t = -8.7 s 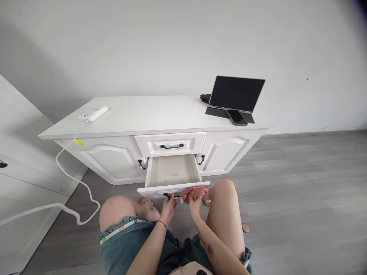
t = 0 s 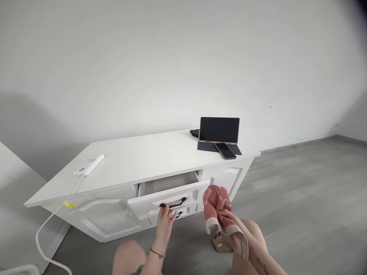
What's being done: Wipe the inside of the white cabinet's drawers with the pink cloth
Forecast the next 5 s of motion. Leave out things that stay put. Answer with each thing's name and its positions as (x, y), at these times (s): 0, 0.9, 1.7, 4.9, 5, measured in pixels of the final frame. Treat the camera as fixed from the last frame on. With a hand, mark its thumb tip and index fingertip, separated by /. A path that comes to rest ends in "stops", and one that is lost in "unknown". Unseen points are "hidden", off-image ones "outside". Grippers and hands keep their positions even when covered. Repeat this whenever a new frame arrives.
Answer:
pink cloth: (217, 206) (193, 188) (164, 212) (177, 184) (178, 184)
white drawer with black handle: (171, 199) (171, 204) (176, 228) (177, 235) (177, 235)
left hand: (169, 207)/(167, 209) (169, 209)/(168, 211) (174, 237)/(171, 238) (174, 242)/(175, 247) (174, 242)/(175, 246)
right hand: (221, 217)/(220, 209) (205, 190)/(195, 187) (173, 214)/(161, 208) (178, 190)/(176, 184) unknown

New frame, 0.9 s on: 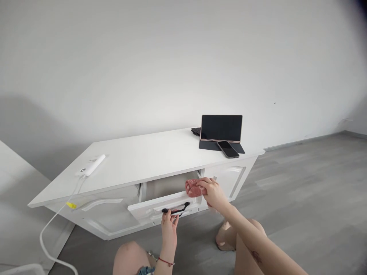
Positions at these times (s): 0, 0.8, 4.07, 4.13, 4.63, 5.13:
pink cloth: (194, 188) (165, 212) (178, 184) (179, 184) (185, 187) (191, 190)
white drawer with black handle: (172, 204) (177, 228) (179, 235) stops
left hand: (170, 209)/(169, 212) (176, 237)/(173, 238) (176, 243)/(177, 248) stops
right hand: (207, 191)/(197, 187) (175, 215)/(162, 209) (179, 190)/(177, 184) unknown

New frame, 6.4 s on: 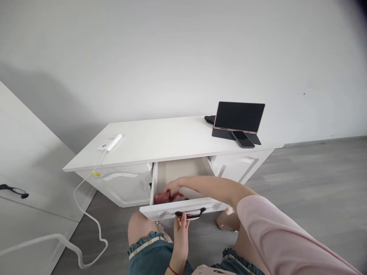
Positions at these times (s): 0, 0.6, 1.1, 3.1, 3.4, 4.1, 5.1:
pink cloth: (165, 198) (149, 196) (182, 189) hidden hidden (204, 200) (218, 187)
right hand: (174, 197)/(169, 199) (158, 197)/(148, 194) (187, 194)/(179, 191) unknown

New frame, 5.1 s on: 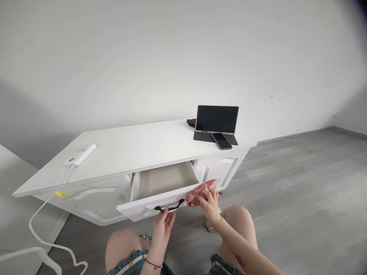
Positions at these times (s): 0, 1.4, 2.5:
pink cloth: (200, 193) hidden (217, 223)
white drawer with black handle: (168, 200) (164, 180) (163, 175)
left hand: (168, 209)/(166, 208) (165, 185)/(164, 186) (167, 192)/(166, 191)

